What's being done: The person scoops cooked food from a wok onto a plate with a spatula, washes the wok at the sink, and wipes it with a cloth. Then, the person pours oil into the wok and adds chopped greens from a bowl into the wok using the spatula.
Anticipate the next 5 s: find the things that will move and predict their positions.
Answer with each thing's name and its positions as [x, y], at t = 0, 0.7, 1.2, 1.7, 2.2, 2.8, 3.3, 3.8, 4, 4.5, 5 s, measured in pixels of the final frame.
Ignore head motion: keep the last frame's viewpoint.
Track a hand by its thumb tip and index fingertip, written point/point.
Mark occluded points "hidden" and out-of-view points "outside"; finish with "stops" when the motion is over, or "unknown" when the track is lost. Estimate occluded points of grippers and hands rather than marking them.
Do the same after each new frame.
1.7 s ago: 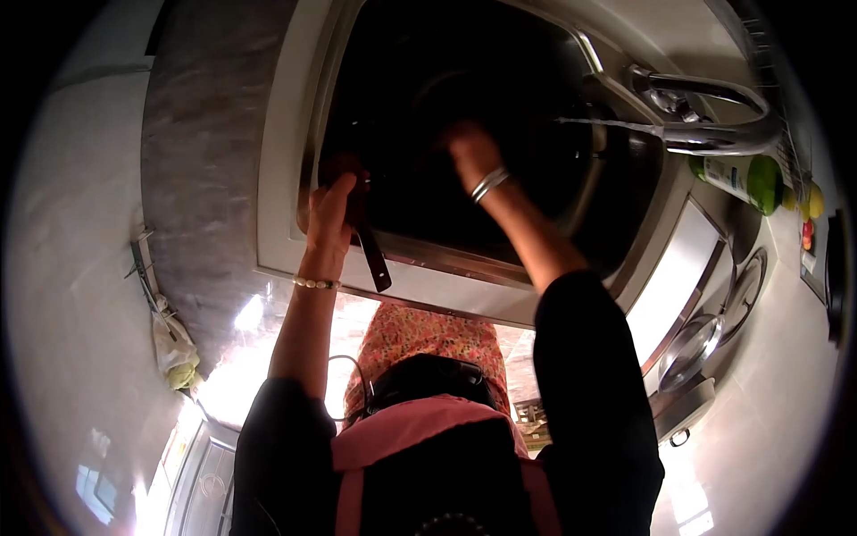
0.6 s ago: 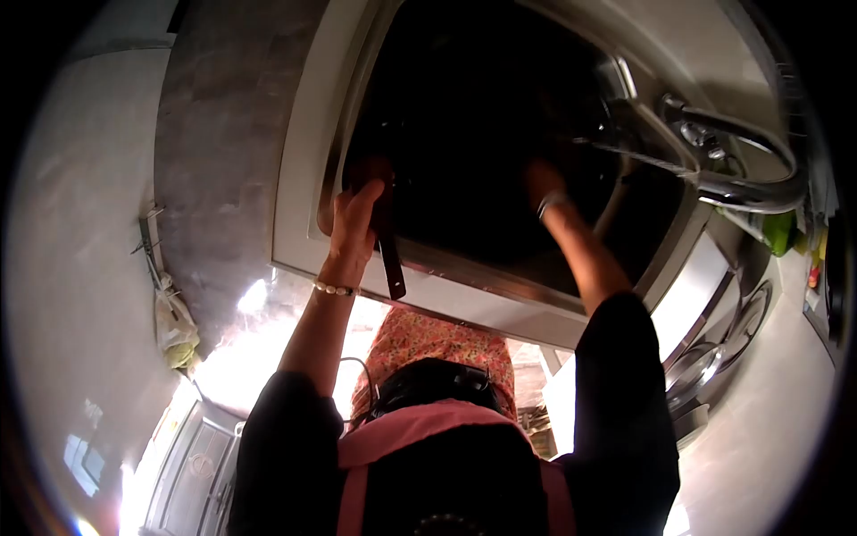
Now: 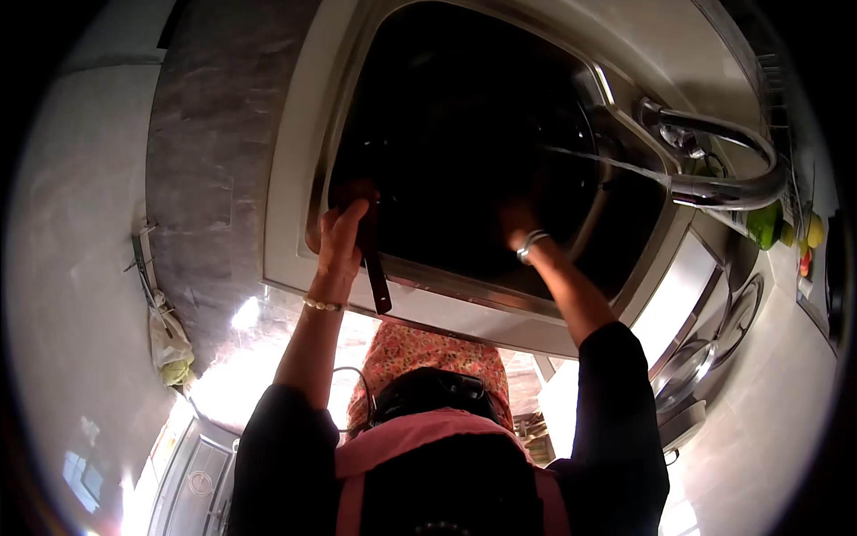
black two-handled wok: [475, 155] [479, 162] [482, 179] [455, 145] [512, 175] [520, 223] [517, 243] [534, 251] [558, 254] [596, 196] [644, 340]
wooden spatula: [368, 255] [371, 258] [364, 256] [354, 268] [345, 257] [263, 295] hidden [304, 220] [355, 247] [355, 259] outside
steel wool scrubber: [512, 210] [507, 85] [517, 220] [602, 242] [630, 197] hidden hidden hidden hidden hidden [593, 248]
left hand: [360, 201]/[368, 190] [361, 201]/[368, 188] [355, 198]/[355, 185] [349, 195]/[359, 187] [325, 187]/[340, 177] [164, 158]/[229, 97] unknown
right hand: [499, 218]/[494, 207] [503, 92]/[499, 77] [517, 201]/[510, 195] [586, 230]/[576, 223] [623, 181]/[624, 181] [614, 193]/[602, 185] [488, 219]/[483, 219] [672, 271]/[662, 259] [696, 263]/[698, 249] [699, 264]/[711, 248] [611, 205]/[597, 201]

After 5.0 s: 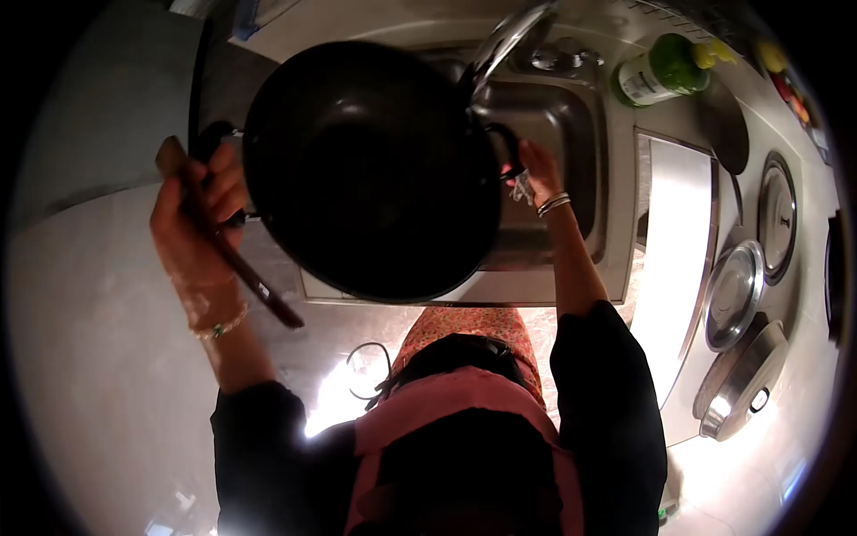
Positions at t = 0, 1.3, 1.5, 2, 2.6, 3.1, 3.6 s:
black two-handled wok: [371, 172] [310, 183] [312, 182] [319, 185] [322, 180] [276, 206] [334, 198]
wooden spatula: [221, 241] [175, 294] [180, 294] [182, 289] [185, 291] [177, 298] [296, 129]
steel wool scrubber: [520, 182] [587, 79] [588, 120] [529, 137] outside hidden hidden
left hand: [170, 176]/[196, 174] [121, 240]/[151, 239] [123, 226]/[151, 229] [129, 223]/[160, 227] [135, 225]/[169, 230] [133, 232]/[187, 207] outside
right hand: [521, 143]/[513, 147] [601, 50]/[590, 72] [596, 91]/[586, 102] [527, 117]/[523, 142] [648, 26]/[648, 8] [498, 172]/[494, 175] [402, 195]/[399, 200]

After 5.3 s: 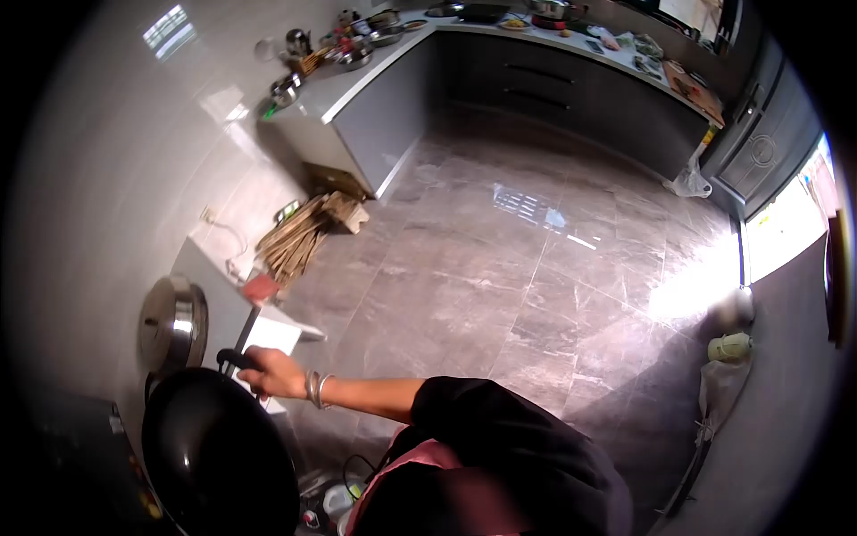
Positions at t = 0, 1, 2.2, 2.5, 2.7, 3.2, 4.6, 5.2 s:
black two-handled wok: hidden [431, 52] [454, 1] [477, 7] [487, 10] stops
wooden spatula: hidden [373, 48] [413, 1] outside [448, 1] [446, 0] [449, 8] outside
gray-green cloth: [647, 66] [647, 66] [647, 66] [647, 66] [647, 66] [647, 66] [659, 68] outside

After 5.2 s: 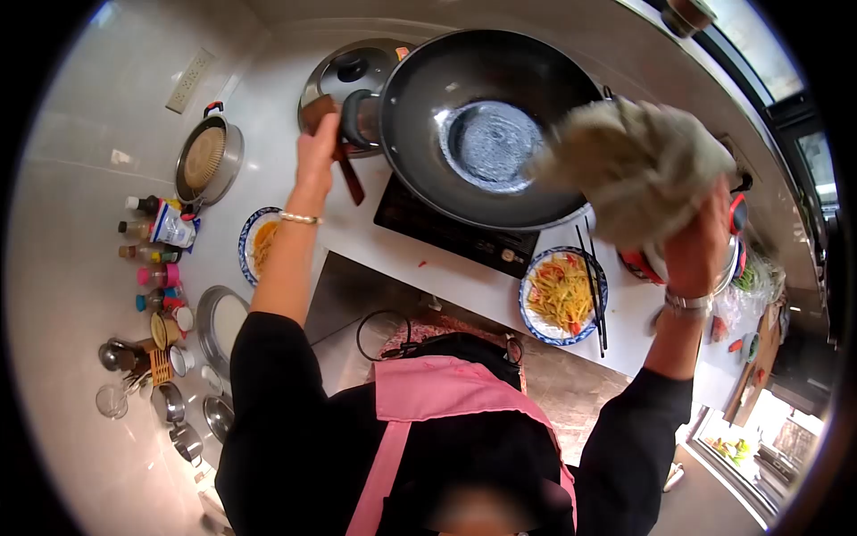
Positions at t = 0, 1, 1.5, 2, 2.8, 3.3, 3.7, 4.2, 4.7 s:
wooden spatula: [337, 147] [335, 122] [333, 123] [334, 118] [337, 120] [337, 119] [335, 121] [333, 128] [345, 147]
gray-green cloth: [632, 167] [496, 193] [492, 169] [442, 136] [499, 197] [483, 194] [441, 100] [419, 264] [506, 97]
left hand: [335, 118]/[344, 116] [364, 112]/[356, 100] [363, 114]/[358, 102] [366, 111]/[358, 99] [369, 111]/[368, 100] [368, 109]/[367, 97] [367, 113]/[366, 101] [342, 121]/[353, 110] [354, 116]/[352, 105]
right hand: [706, 189]/[692, 157] [519, 207]/[503, 185] [508, 173]/[489, 159] [463, 147]/[444, 139] [542, 213]/[514, 193] [528, 193]/[503, 168] [454, 114]/[448, 91] [465, 280]/[448, 260] [511, 96]/[503, 78]

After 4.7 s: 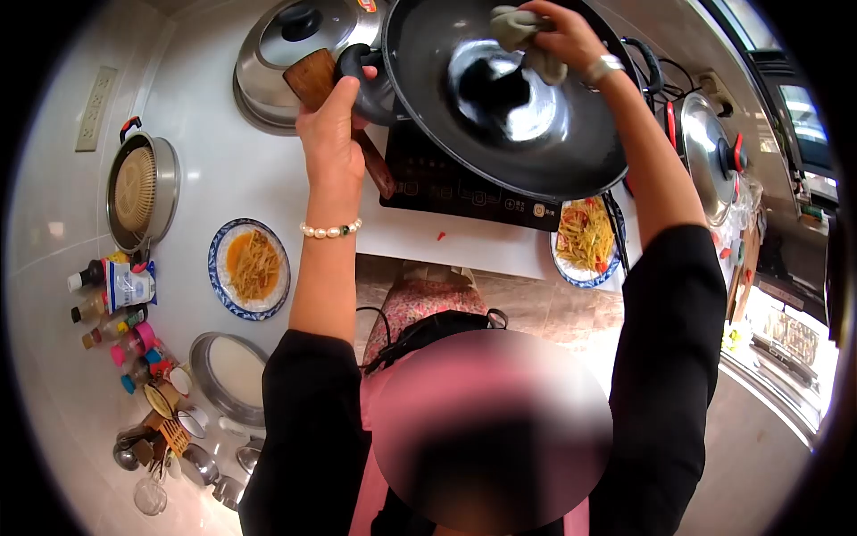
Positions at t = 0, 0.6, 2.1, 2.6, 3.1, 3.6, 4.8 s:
black two-handled wok: [509, 83] [509, 85] [538, 84] stops
wooden spatula: [341, 121] [346, 122] [393, 327] [333, 327] [344, 305] [646, 308] [670, 324]
gray-green cloth: [525, 38] [552, 131] [410, 281] [360, 172] [336, 146] stops
yellow potato: [671, 242] [671, 242] [671, 242] [671, 242] [671, 242] [671, 242] [673, 309]
left hand: [351, 75]/[339, 62] [351, 74]/[337, 62] [367, 302]/[376, 295] [301, 310]/[311, 300] [290, 292]/[295, 246] [594, 331]/[610, 322] [506, 501]/[511, 500]
right hand: [533, 37]/[520, 17] [600, 147]/[547, 106] [436, 281]/[415, 269] [351, 209]/[340, 194] [363, 267]/[363, 254] [657, 350]/[650, 342] [676, 307]/[672, 277]

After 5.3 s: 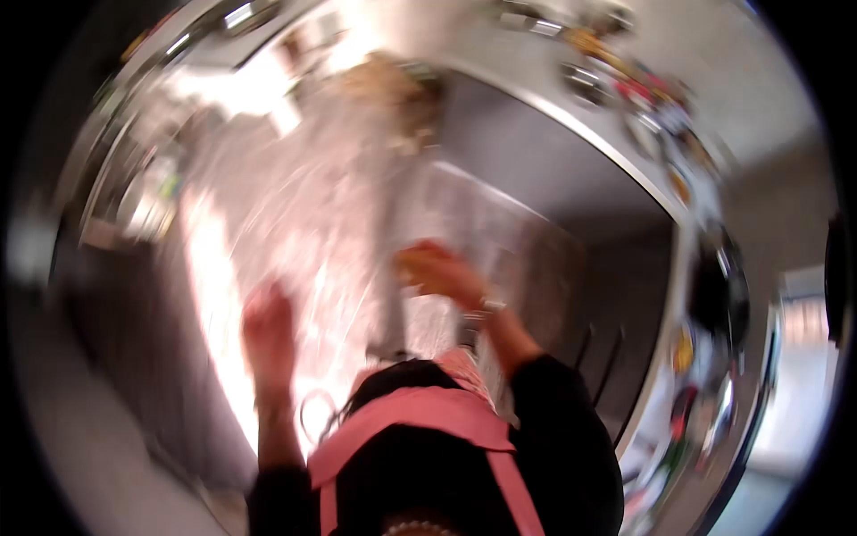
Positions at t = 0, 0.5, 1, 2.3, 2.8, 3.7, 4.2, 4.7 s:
yellow potato: [408, 268] [102, 336] [63, 362] [40, 285] [59, 249] hidden hidden hidden
left hand: [248, 311]/[244, 290] [111, 422]/[110, 415] [95, 445]/[93, 441] [31, 335]/[30, 333] [30, 290]/[30, 288] [42, 230]/[42, 230] unknown
right hand: [423, 261]/[409, 253] [130, 354]/[125, 351] [76, 351]/[78, 360] [48, 279]/[49, 281] [66, 248]/[68, 249] [63, 260]/[64, 260] [50, 314]/[52, 314] [56, 355]/[58, 355]

